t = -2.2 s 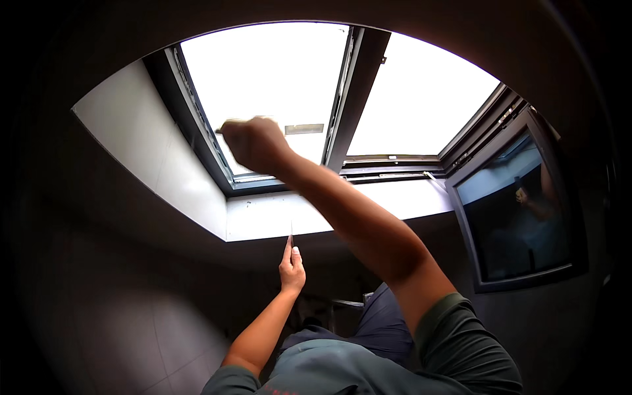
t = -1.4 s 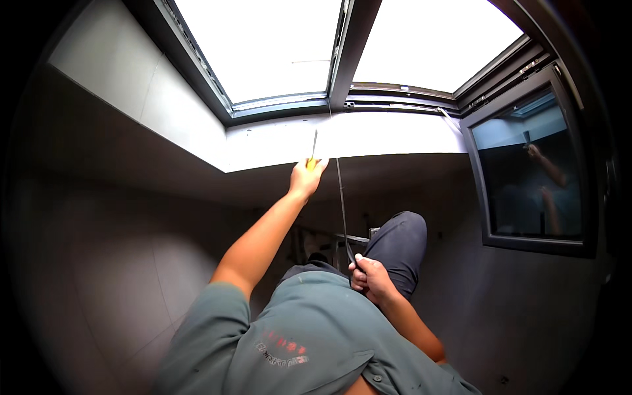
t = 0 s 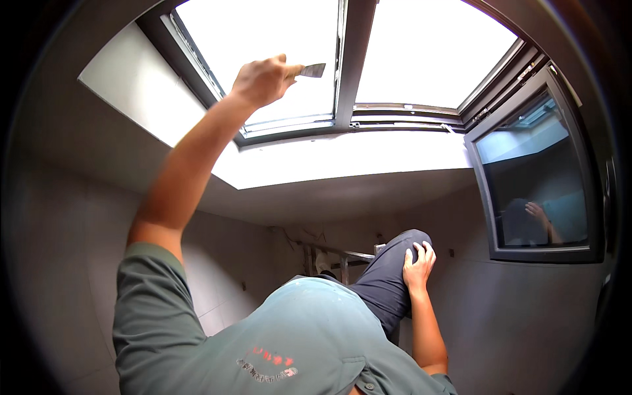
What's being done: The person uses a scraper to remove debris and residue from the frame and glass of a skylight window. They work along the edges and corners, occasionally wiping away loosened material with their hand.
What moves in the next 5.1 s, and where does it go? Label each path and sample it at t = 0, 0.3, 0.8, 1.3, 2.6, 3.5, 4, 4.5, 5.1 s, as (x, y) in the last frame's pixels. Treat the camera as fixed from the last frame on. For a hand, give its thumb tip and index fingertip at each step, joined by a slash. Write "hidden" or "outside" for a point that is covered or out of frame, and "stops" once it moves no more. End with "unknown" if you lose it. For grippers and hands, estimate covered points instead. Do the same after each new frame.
yellow-handled metal scraper: (299, 71) (328, 36) hidden hidden (324, 62) hidden hidden hidden (292, 115)
left hand: (292, 78)/(300, 69) (307, 33)/(311, 31) (321, 53)/(322, 52) (326, 96)/(327, 96) (313, 60)/(315, 51) (325, 89)/(331, 84) (323, 103)/(327, 96) (333, 121)/(336, 120) (288, 117)/(281, 113)

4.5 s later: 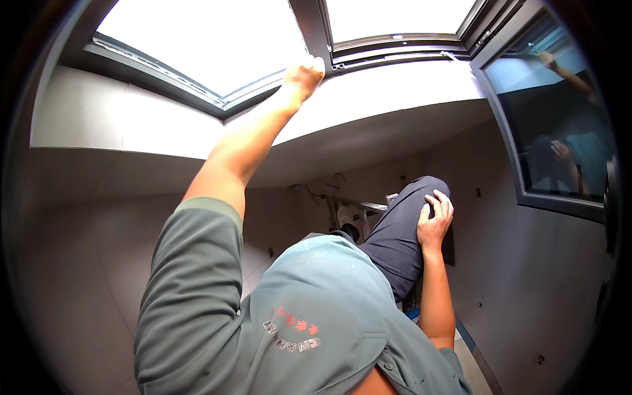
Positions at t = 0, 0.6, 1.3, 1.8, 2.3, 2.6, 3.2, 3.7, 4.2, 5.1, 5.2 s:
yellow-handled metal scraper: hidden (266, 75) (280, 87) (288, 81) (286, 85) (315, 84) (319, 84) (308, 81) (303, 106) (315, 86) (316, 86)
left hand: (310, 69)/(313, 67) (262, 79)/(254, 77) (275, 94)/(274, 86) (283, 86)/(284, 76) (280, 92)/(282, 100) (311, 83)/(320, 97) (319, 83)/(329, 101) (307, 82)/(301, 96) (305, 113)/(302, 117) (321, 88)/(327, 93) (322, 86)/(329, 90)

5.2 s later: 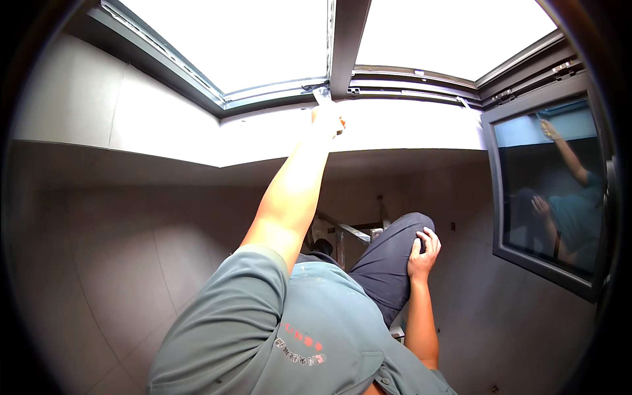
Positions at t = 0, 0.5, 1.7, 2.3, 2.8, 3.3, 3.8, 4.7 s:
yellow-handled metal scraper: (325, 103) (327, 103) (324, 99) (326, 99) (324, 97) (316, 133) (322, 121) (322, 121)
left hand: (331, 104)/(337, 111) (331, 103)/(338, 109) (324, 103)/(324, 105) (332, 107)/(325, 99) (328, 113)/(316, 94) (314, 137)/(311, 130) (324, 90)/(317, 91) (327, 89)/(323, 86)

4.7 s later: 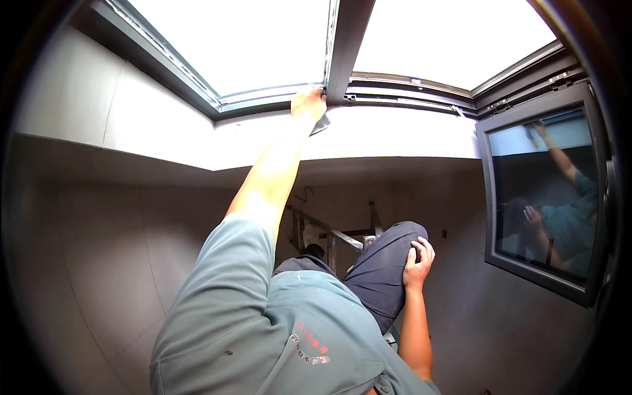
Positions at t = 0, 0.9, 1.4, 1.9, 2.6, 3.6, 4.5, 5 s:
yellow-handled metal scraper: (318, 127) (311, 129) (311, 130) (311, 130) (311, 130) (311, 130) (290, 115) (295, 92)
left hand: (325, 95)/(320, 92) (308, 130)/(303, 130) (313, 93)/(310, 94) (299, 99)/(293, 95) (301, 94)/(303, 99) (303, 94)/(307, 97) (279, 130)/(278, 118) (283, 100)/(278, 100)

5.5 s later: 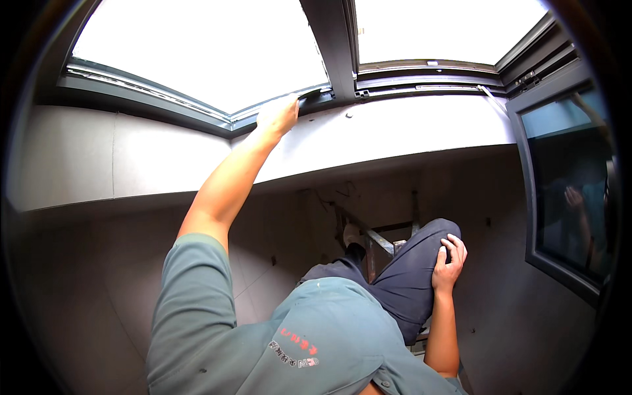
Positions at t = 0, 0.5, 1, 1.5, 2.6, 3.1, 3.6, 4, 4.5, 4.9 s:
yellow-handled metal scraper: (301, 97) (310, 95) (283, 139) (276, 158) (276, 158) (276, 158) (276, 158) (280, 155) (312, 167) (284, 120)
left hand: (297, 104)/(292, 103) (305, 101)/(305, 103) (291, 140)/(285, 134) (327, 93)/(324, 92) (333, 96)/(333, 96) (320, 95)/(316, 94) (325, 115)/(323, 112) (293, 149)/(286, 142) (337, 160)/(332, 159) (314, 143)/(314, 142)
right hand: (443, 251)/(443, 243) (442, 245)/(442, 239) (442, 247)/(443, 240) (445, 251)/(446, 243) (448, 251)/(447, 244) (449, 250)/(448, 242) (449, 250)/(448, 243) (449, 250)/(449, 242) (363, 200)/(363, 166) (343, 92)/(339, 84)

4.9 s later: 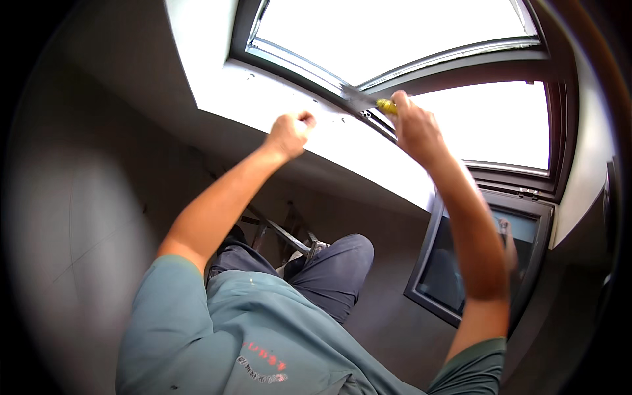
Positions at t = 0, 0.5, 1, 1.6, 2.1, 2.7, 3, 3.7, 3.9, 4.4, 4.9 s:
yellow-handled metal scraper: (376, 103) (361, 84) (353, 87) (349, 88) (348, 85) (352, 90) (367, 121) (367, 141) stops
left hand: (317, 122)/(313, 120) (269, 100)/(261, 91) (268, 100)/(260, 92) (268, 98)/(260, 92) (270, 99)/(262, 94) (270, 99)/(262, 95) (263, 97)/(257, 95) (342, 94)/(343, 92) (322, 89)/(323, 86) (344, 94)/(341, 92) (344, 93)/(341, 96)
right hand: (393, 113)/(396, 106) (381, 82)/(381, 80) (375, 90)/(375, 90) (377, 88)/(369, 86) (370, 88)/(364, 86) (372, 90)/(372, 88) (383, 132)/(381, 123) (368, 155)/(370, 144) stops

